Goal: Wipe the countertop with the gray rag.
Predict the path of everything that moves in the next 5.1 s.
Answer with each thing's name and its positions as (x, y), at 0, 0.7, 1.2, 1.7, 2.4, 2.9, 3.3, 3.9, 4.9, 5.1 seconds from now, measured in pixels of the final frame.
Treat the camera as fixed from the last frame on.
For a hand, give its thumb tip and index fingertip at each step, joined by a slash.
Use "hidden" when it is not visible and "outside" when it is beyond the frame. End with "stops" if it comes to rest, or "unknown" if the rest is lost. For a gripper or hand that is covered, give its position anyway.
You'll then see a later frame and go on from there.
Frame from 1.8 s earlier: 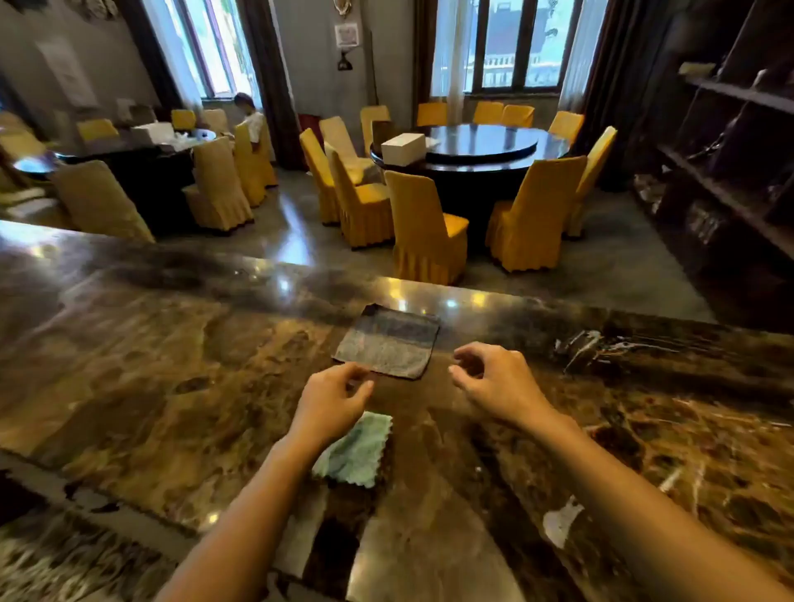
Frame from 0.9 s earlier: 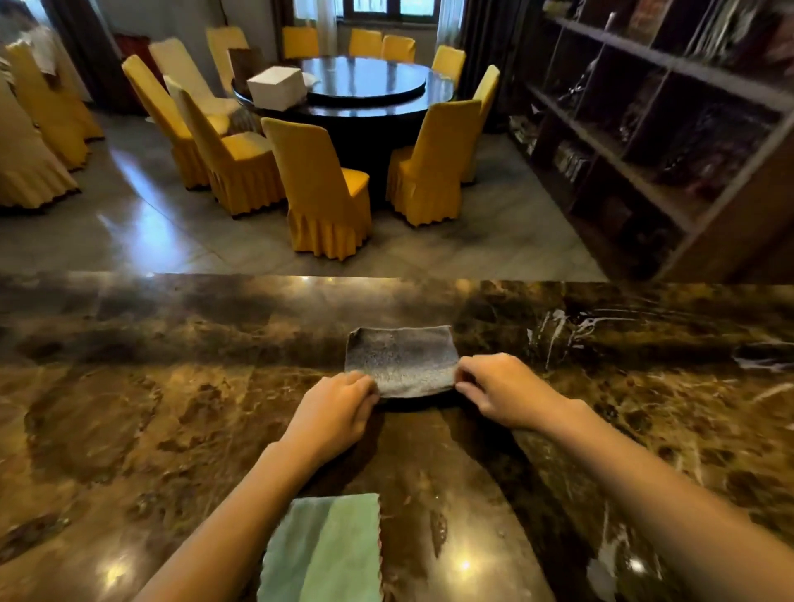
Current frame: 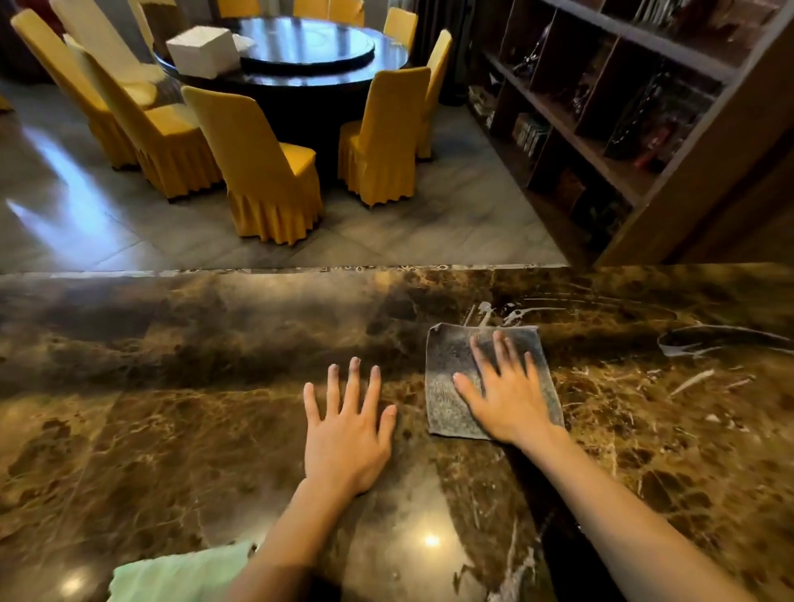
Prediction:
gray rag: (489, 380) (480, 366) (496, 417) (518, 522) (577, 504) (682, 543) outside (487, 333) outside outside
left hand: (389, 406)/(372, 364) (392, 406)/(374, 364) (395, 442)/(377, 399) (398, 499)/(377, 448) (403, 518)/(381, 463) (403, 519)/(382, 464) (405, 520)/(382, 465) (408, 460)/(383, 413) (428, 508)/(402, 455) (440, 519)/(413, 465)
right hand: (459, 375)/(476, 340) (449, 362)/(462, 324) (461, 408)/(478, 363) (473, 519)/(487, 448) (531, 488)/(551, 434) (618, 520)/(641, 461) outside/(502, 570) (452, 330)/(468, 297) outside outside

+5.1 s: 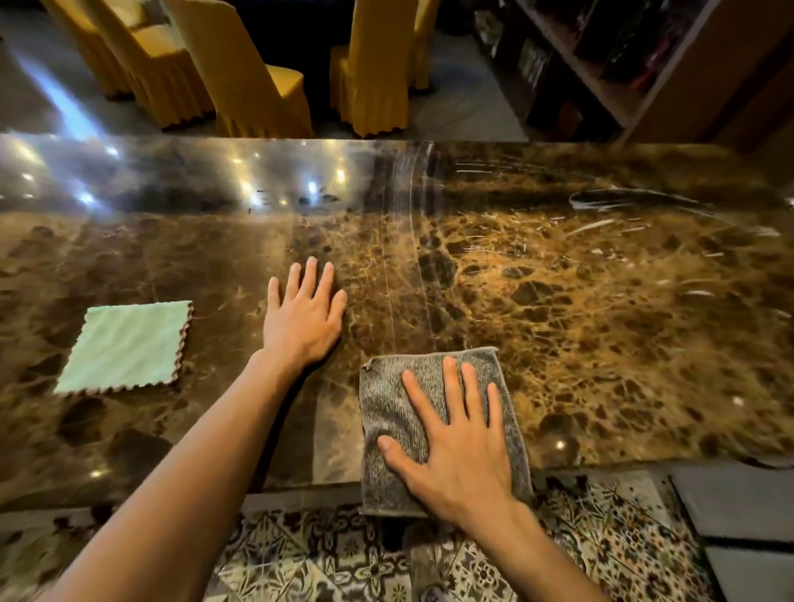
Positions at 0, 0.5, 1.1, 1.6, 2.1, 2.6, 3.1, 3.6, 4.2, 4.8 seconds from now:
gray rag: (443, 431) (423, 244) (418, 158) (547, 196) (531, 322) (481, 175) (483, 181) (608, 404) (529, 189) (546, 202)
left hand: (340, 293)/(327, 263) (333, 239)/(321, 215) (329, 228)/(322, 210) (367, 237)/(355, 219) (456, 255)/(445, 233) (446, 236)/(435, 213) (445, 235)/(436, 211) (478, 246)/(465, 221) (496, 234)/(481, 212) (499, 232)/(481, 212)
right hand: (385, 434)/(408, 369) (384, 237)/(406, 208) (396, 145)/(407, 137) (581, 180)/(569, 207) (511, 341)/(499, 306) (464, 182)/(460, 165) (463, 191)/(458, 174) (578, 431)/(567, 389) (508, 194)/(504, 176) (525, 213)/(519, 194)

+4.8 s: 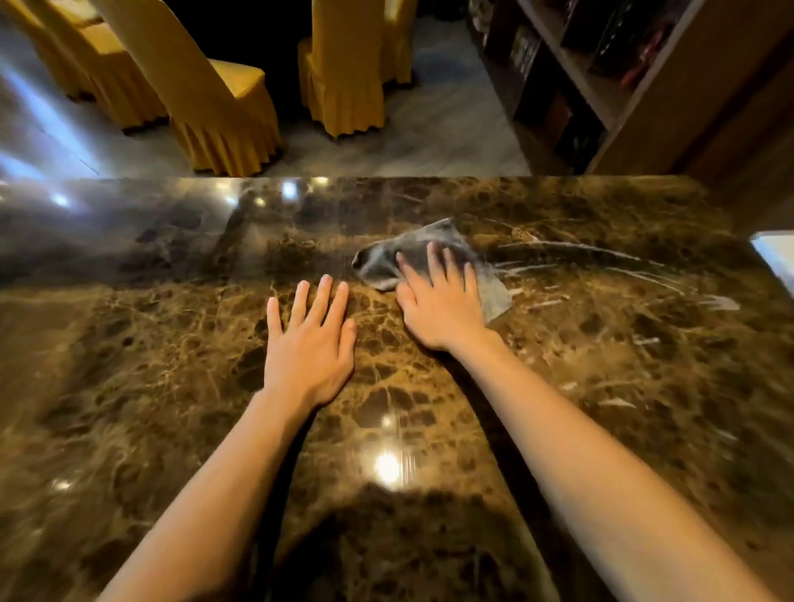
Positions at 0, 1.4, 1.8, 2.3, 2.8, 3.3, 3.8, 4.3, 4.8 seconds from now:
gray rag: (433, 266) (489, 251) (465, 193) (555, 211) outside (638, 456) (538, 233) (538, 174) (710, 296)
left hand: (351, 318)/(342, 283) (442, 329)/(430, 293) (439, 332)/(429, 295) (441, 330)/(430, 293) (537, 428)/(518, 382) (535, 383)/(519, 338) (529, 380)/(514, 339) (525, 384)/(517, 337) (533, 380)/(519, 334)
right hand: (403, 282)/(404, 253) (457, 259)/(457, 232) (441, 191)/(440, 174) (577, 180)/(559, 181) outside/(623, 563) (590, 469)/(585, 409) (507, 238)/(505, 214) (527, 160)/(523, 166) (771, 286)/(739, 266)

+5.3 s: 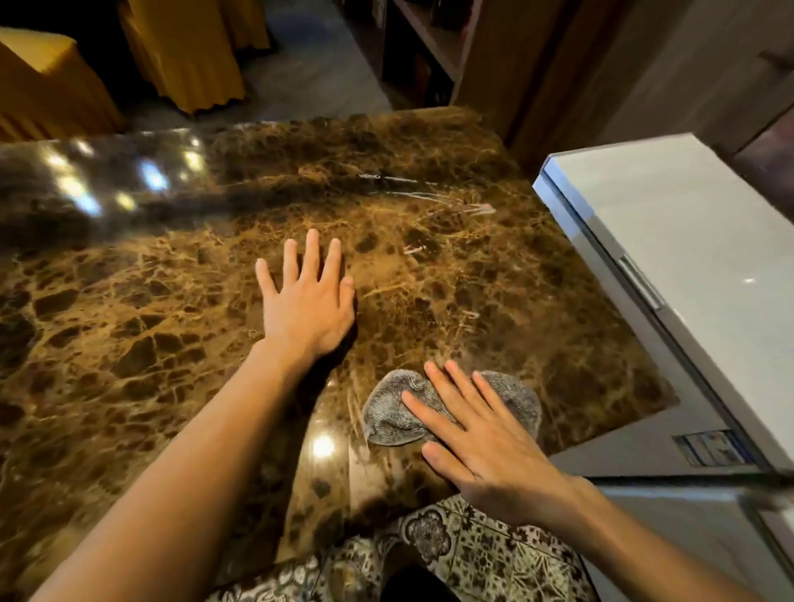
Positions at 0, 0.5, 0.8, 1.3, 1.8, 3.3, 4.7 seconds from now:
gray rag: (449, 407) (414, 242) (378, 166) (350, 117) (383, 92) (460, 184) (543, 324)
left hand: (347, 276)/(333, 238) (344, 227)/(328, 199) (331, 200)/(316, 174) (330, 197)/(316, 169) (333, 199)/(319, 174) (414, 218)/(397, 193) (414, 221)/(397, 198)
right hand: (423, 437)/(404, 386) (383, 259)/(372, 229) (355, 176)/(344, 155) (327, 111)/(324, 121) (400, 75)/(394, 87) (438, 195)/(422, 174) (528, 354)/(501, 322)

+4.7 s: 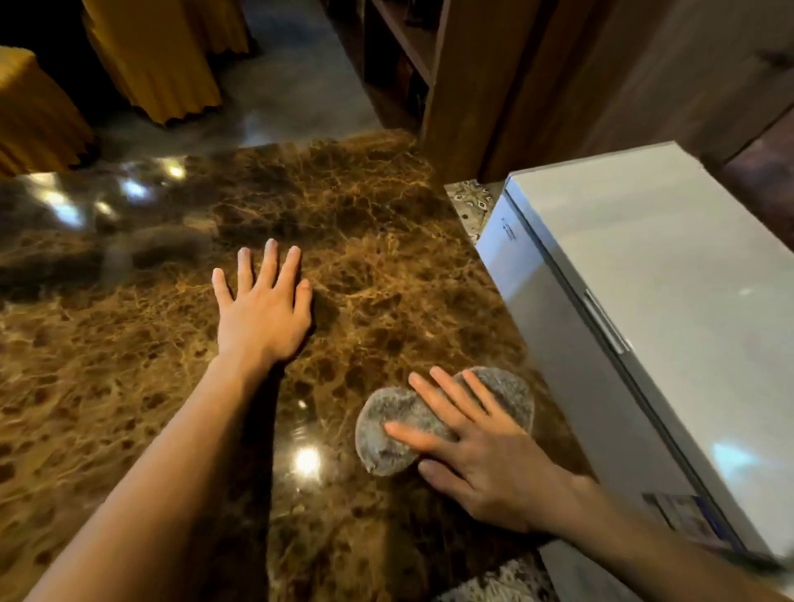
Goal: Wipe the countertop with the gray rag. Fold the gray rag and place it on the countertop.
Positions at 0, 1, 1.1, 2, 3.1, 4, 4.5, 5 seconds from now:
gray rag: (443, 417) (392, 163) (393, 168) (351, 590) outside outside outside outside
left hand: (306, 281)/(293, 249) (304, 279)/(290, 245) (305, 279)/(292, 246) outside unknown
right hand: (422, 456)/(391, 416) (365, 166)/(359, 148) (368, 175)/(361, 156) outside unknown

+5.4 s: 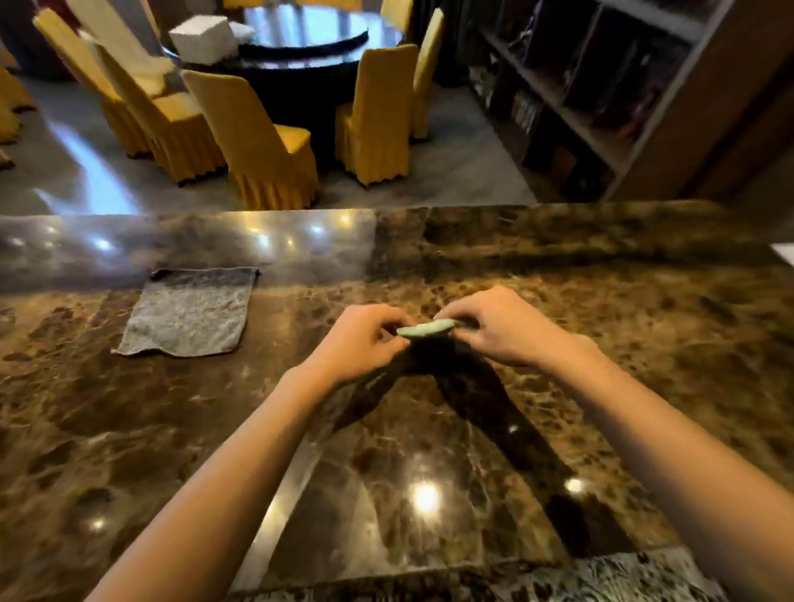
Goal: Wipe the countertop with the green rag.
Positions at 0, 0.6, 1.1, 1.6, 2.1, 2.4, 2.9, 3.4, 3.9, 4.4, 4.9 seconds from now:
green rag with scalloped edges: (427, 329) (459, 389) (432, 313) (400, 210) (446, 356) (519, 532) (511, 366) (482, 212) (537, 364) (578, 448) (498, 220)
left hand: (404, 342)/(414, 330) (382, 302)/(370, 279) (386, 276)/(372, 255) (386, 276)/(373, 251) (391, 326)/(382, 304) (426, 405)/(415, 372) (459, 332)/(450, 307) (459, 279)/(449, 255) stops
right hand: (451, 332)/(436, 321) (436, 392)/(443, 352) (415, 320)/(418, 292) (389, 207)/(393, 195) (423, 361)/(420, 330) (484, 526)/(478, 468) (481, 363)/(481, 327) (466, 213)/(466, 198) (518, 383)/(496, 347) (557, 473)/(524, 426) (478, 224)/(472, 207)

